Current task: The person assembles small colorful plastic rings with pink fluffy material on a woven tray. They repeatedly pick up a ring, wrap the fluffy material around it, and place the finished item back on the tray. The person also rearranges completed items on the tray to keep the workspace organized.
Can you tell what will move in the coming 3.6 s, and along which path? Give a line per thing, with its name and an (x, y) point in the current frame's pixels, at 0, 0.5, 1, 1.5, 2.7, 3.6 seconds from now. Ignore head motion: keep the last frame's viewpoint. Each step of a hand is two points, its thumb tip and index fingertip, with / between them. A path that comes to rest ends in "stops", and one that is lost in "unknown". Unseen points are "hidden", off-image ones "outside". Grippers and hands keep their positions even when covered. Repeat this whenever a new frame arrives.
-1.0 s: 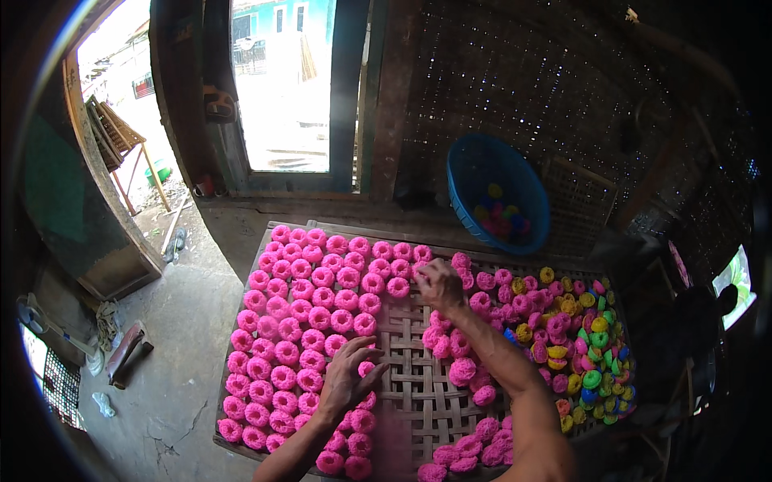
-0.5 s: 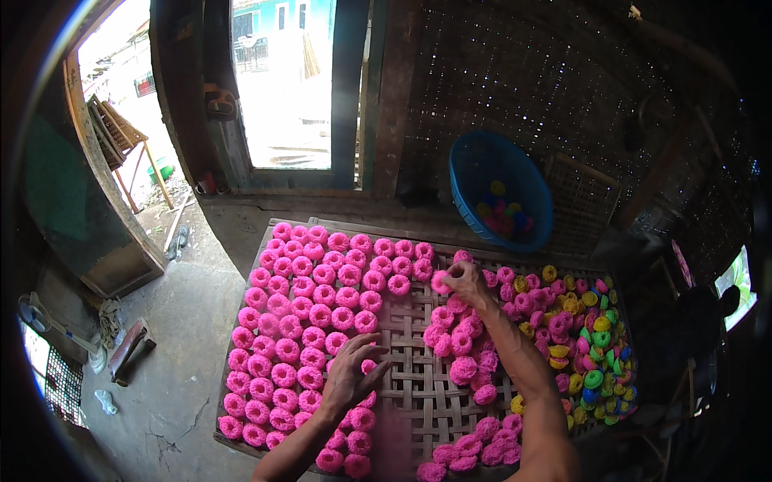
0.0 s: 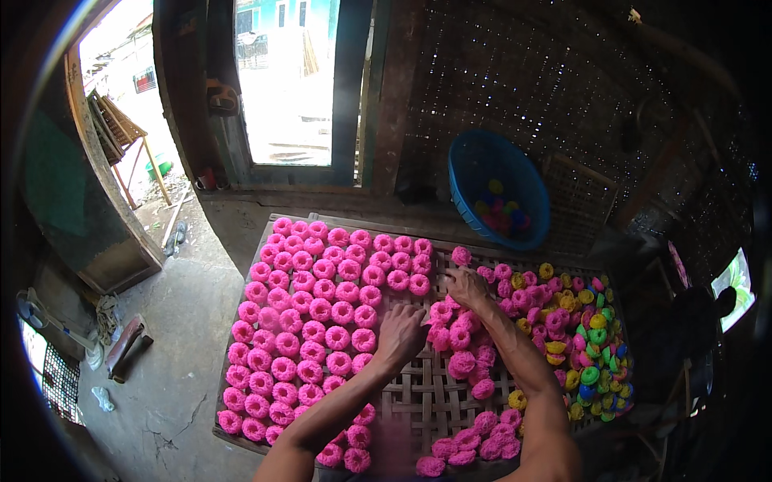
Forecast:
pink fluffy ring: hidden (438, 293) (416, 302) stops
pink fluffy ring: (437, 334) (429, 329) (412, 315) (396, 301) hidden (394, 300)
pink fluffy ring: hidden hidden hidden (437, 313) hidden (389, 319)
left hand: (427, 330)/(422, 317) (425, 327)/(414, 318) (399, 308)/(398, 299) (382, 308)/(386, 299) (401, 331)/(409, 315) (374, 329)/(377, 314)
right hand: (443, 281)/(449, 277) (434, 295)/(443, 287) (421, 308)/(421, 299) (435, 310)/(435, 297) (414, 316)/(421, 309) (410, 336)/(416, 324)

